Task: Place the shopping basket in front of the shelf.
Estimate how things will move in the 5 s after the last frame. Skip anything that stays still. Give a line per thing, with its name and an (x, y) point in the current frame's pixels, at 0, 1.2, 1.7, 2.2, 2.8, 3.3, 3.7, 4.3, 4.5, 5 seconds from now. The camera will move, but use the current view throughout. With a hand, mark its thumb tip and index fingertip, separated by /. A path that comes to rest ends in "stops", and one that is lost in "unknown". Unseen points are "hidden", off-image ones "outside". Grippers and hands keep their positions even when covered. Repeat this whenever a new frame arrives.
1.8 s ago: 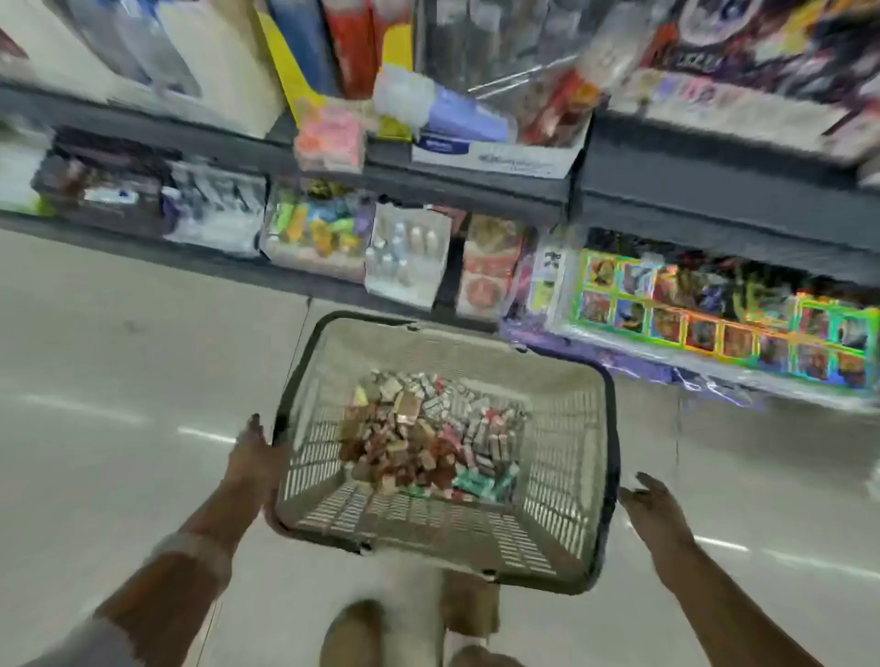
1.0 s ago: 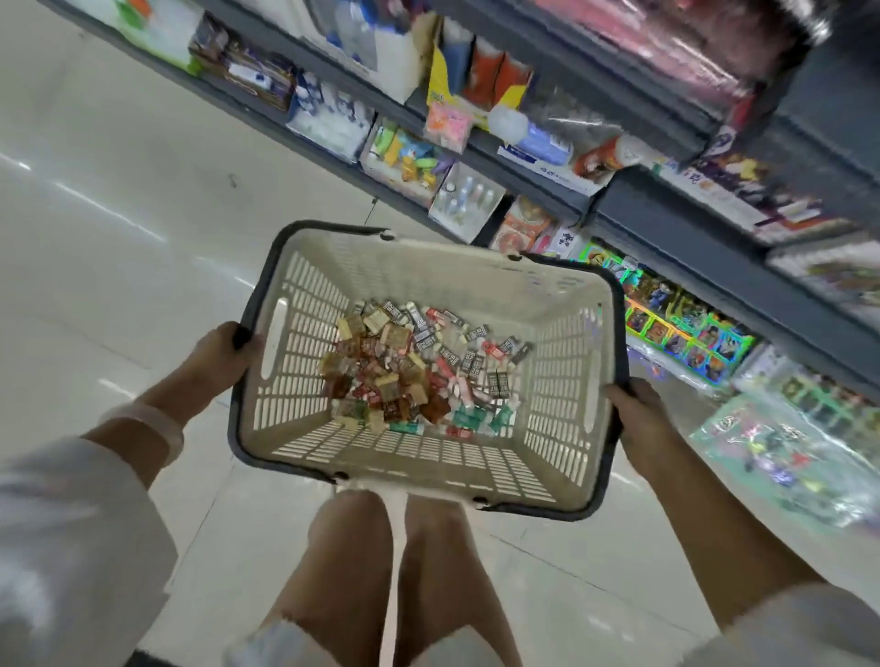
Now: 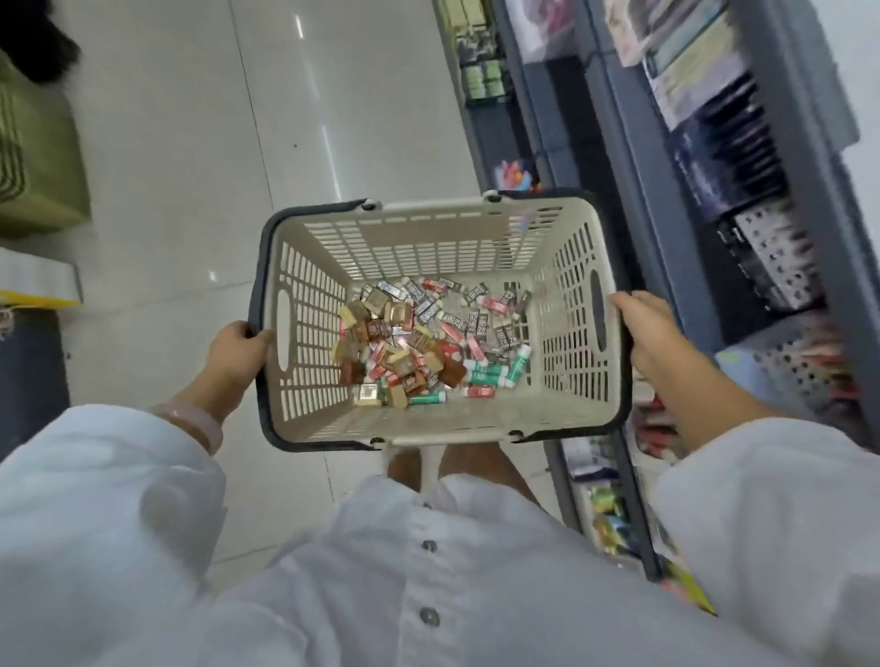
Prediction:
beige shopping basket: (440, 327) outside outside outside outside outside outside outside outside outside
left hand: (268, 329)/(269, 332) outside outside outside outside outside outside outside outside outside
right hand: (611, 295)/(606, 299) outside outside outside outside outside outside outside outside outside

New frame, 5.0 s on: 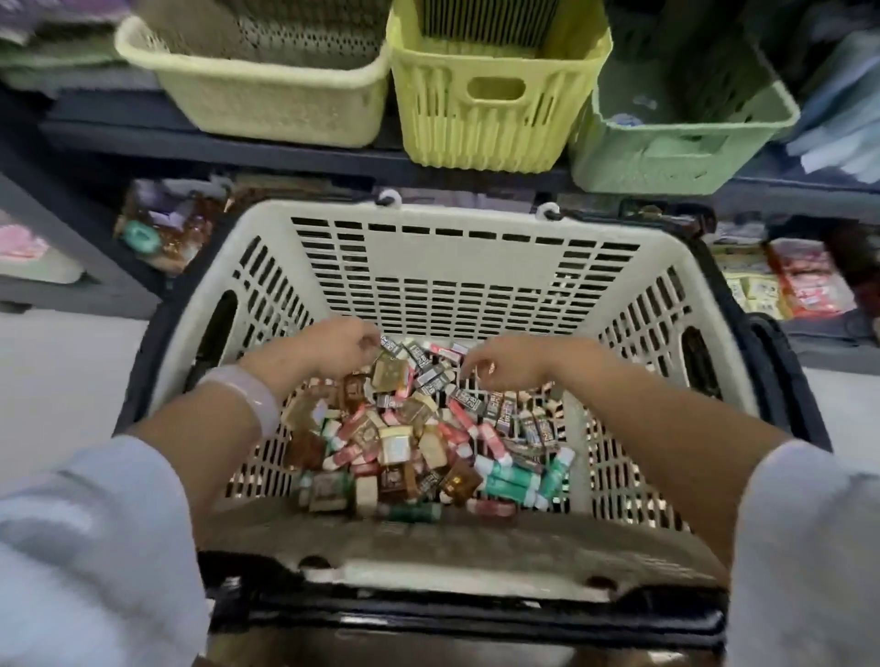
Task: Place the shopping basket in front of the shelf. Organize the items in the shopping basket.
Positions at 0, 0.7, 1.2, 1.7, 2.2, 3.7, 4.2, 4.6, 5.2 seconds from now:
left hand: (382, 348)/(381, 347) (360, 450)/(363, 442) (375, 371)/(376, 364) (368, 386)/(388, 341) (431, 473)/(437, 466) (413, 427)/(439, 433) (332, 380)/(343, 360) (325, 362)/(339, 343) (348, 371)/(361, 366)
right hand: (478, 383)/(458, 374) (508, 483)/(491, 453) (479, 378)/(465, 358) (451, 393)/(438, 376) (427, 419)/(409, 387) (414, 394)/(406, 395) (368, 365)/(352, 346) (363, 364)/(367, 342) (386, 375)/(383, 362)

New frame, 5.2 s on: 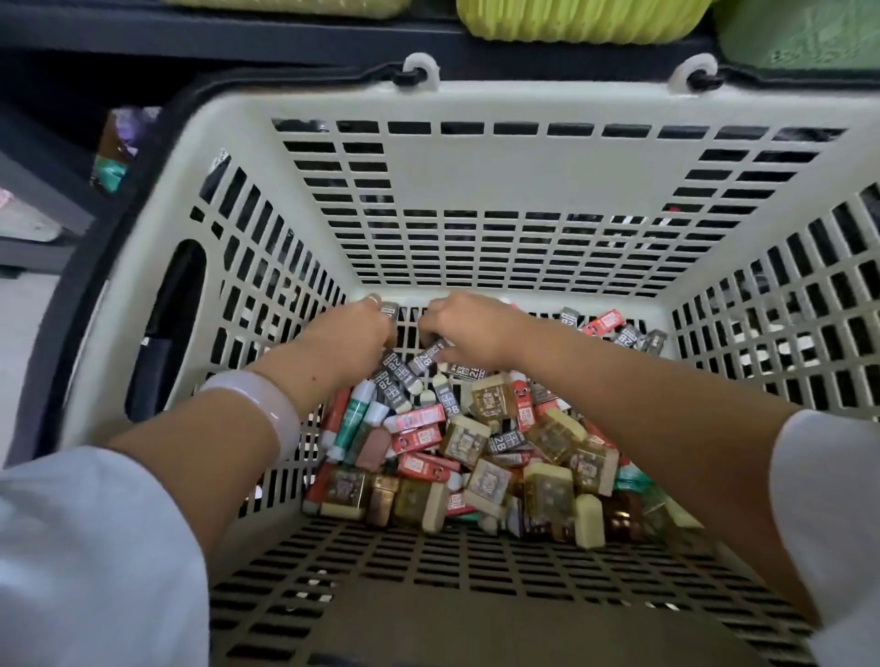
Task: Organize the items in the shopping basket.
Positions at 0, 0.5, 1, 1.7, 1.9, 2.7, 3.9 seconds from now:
gray 2B eraser: (400, 371) (400, 371) (400, 371) (397, 358) (400, 352) (414, 325) (421, 310)
gray 2B eraser: hidden hidden hidden (418, 364) (433, 327) (457, 324) (437, 312)
left hand: (378, 346)/(395, 338) (353, 347)/(365, 350) (349, 347)/(363, 346) (378, 379)/(393, 364) (389, 396)/(402, 369) (414, 334)/(407, 342) (441, 368)/(438, 371)
right hand: (427, 351)/(422, 334) (407, 309)/(402, 304) (421, 321)/(409, 307) (425, 381)/(412, 348) (441, 329)/(453, 319) (460, 329)/(455, 306) (466, 297)/(488, 290)

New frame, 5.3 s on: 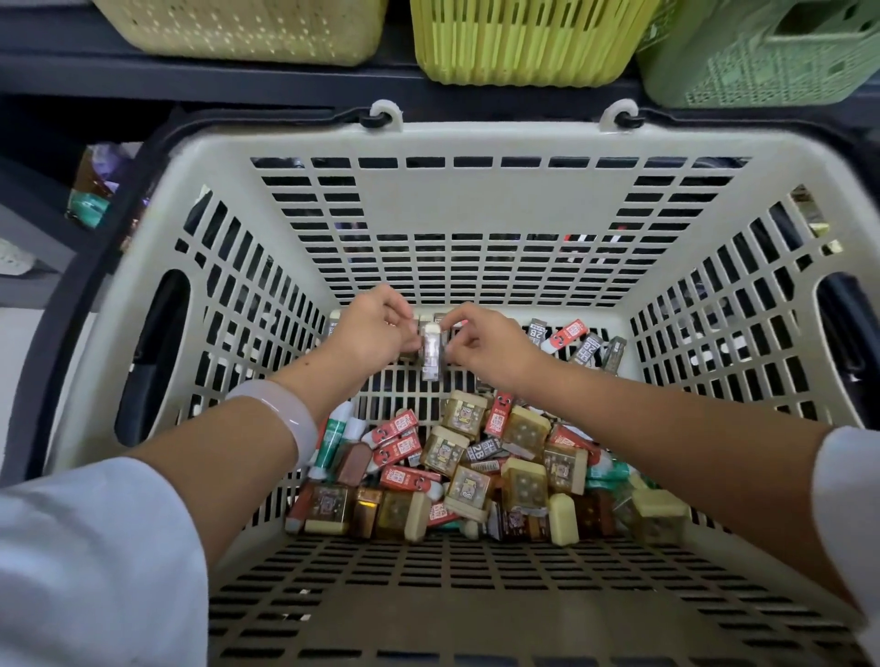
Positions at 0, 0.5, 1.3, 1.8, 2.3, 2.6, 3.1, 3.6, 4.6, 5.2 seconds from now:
gray 2B eraser: (432, 352) (441, 341) (443, 333) stops
red eraser: hidden hidden (492, 328) (494, 330) (482, 336) (474, 340) stops
gray 2B eraser: hidden hidden (475, 361) (473, 360) (474, 310) (493, 325) (489, 339) stops
gray 2B eraser: hidden hidden hidden hidden hidden hidden (506, 387) (486, 377) (504, 340) (504, 340)
left hand: (415, 328)/(415, 317) (412, 357)/(429, 357) (431, 367)/(480, 323) (446, 376)/(479, 365) (467, 310)/(496, 291) (449, 362)/(463, 331) (448, 348)/(448, 345) (475, 414)/(464, 398) (468, 424)/(459, 416) (466, 341)/(461, 343)
right hand: (443, 347)/(435, 329) (437, 350)/(441, 337) (492, 327)/(499, 312) (496, 331)/(499, 322) (462, 318)/(464, 306) (497, 322)/(504, 335) (509, 337)/(501, 344) (498, 382)/(491, 377) (513, 332)/(511, 311) (506, 359)/(510, 335)

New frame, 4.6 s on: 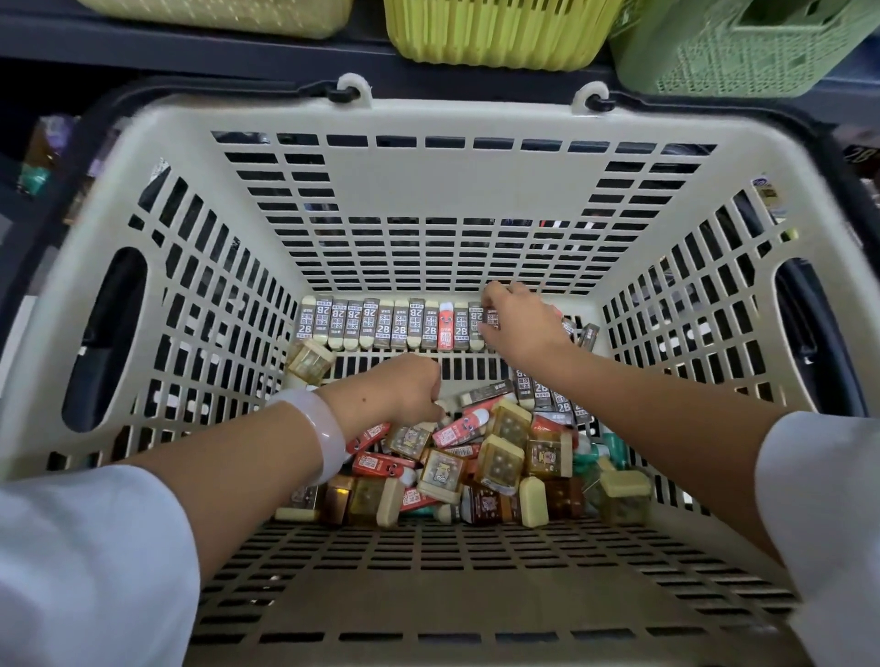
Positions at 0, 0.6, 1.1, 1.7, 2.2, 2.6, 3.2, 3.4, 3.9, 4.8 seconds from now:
gray 2B eraser: hidden (430, 355) (435, 347) (448, 334) (454, 335) (456, 335) (470, 329) (480, 320) (553, 327) (551, 323)
gray 2B eraser: hidden hidden hidden (540, 330) (521, 325) stops
gray 2B eraser: hidden hidden hidden hidden hidden (561, 340) (536, 324) stops
gray 2B eraser: (484, 393) (484, 393) (484, 393) (484, 393) (484, 393) (484, 393) (484, 393) (484, 393) (494, 388) (460, 348)
left hand: (441, 409)/(432, 402) (439, 326)/(434, 328) (446, 338)/(447, 325) (445, 345)/(449, 324) (450, 343)/(452, 323) (451, 342)/(455, 322) (462, 333)/(458, 321) (476, 322)/(461, 320) (478, 398)/(486, 395) (443, 357)/(441, 352)
right hand: (486, 318)/(485, 298) (479, 345)/(484, 322) (515, 321)/(498, 309) (551, 331)/(555, 313) (584, 316)/(568, 310) (574, 333)/(569, 325) (562, 312)/(556, 312) (482, 309)/(481, 307) (564, 323)/(554, 310) (544, 316)/(563, 295)

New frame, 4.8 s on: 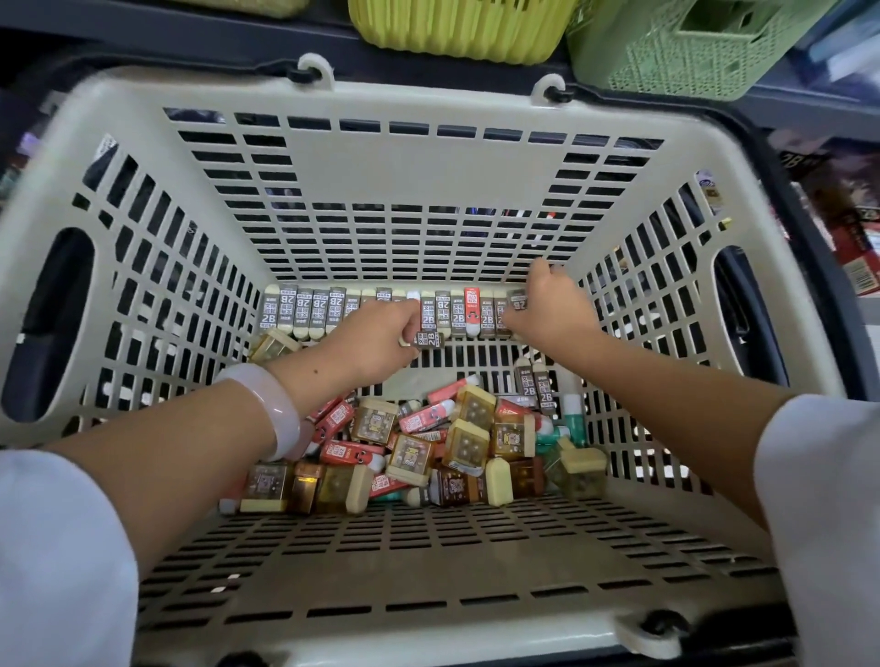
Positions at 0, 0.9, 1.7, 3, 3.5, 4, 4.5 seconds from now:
gray 2B eraser: (426, 334) (433, 321) (277, 284) hidden hidden hidden hidden
pair of red erasers: (330, 419) (330, 419) (330, 419) (358, 334) (297, 288) (293, 302) (310, 305)
red eraser: hidden hidden (251, 410) (251, 410) (253, 433) hidden hidden
left hand: (411, 344)/(408, 338) (412, 324)/(415, 324) (275, 245)/(289, 252) (254, 377)/(268, 372) (259, 415)/(277, 380) (263, 278)/(242, 275) (296, 294)/(296, 307)
right hand: (508, 304)/(526, 284) (536, 291)/(525, 284) (281, 303)/(284, 313) (343, 354)/(365, 326) (284, 307)/(307, 290) (297, 292)/(313, 295) (313, 293)/(316, 300)

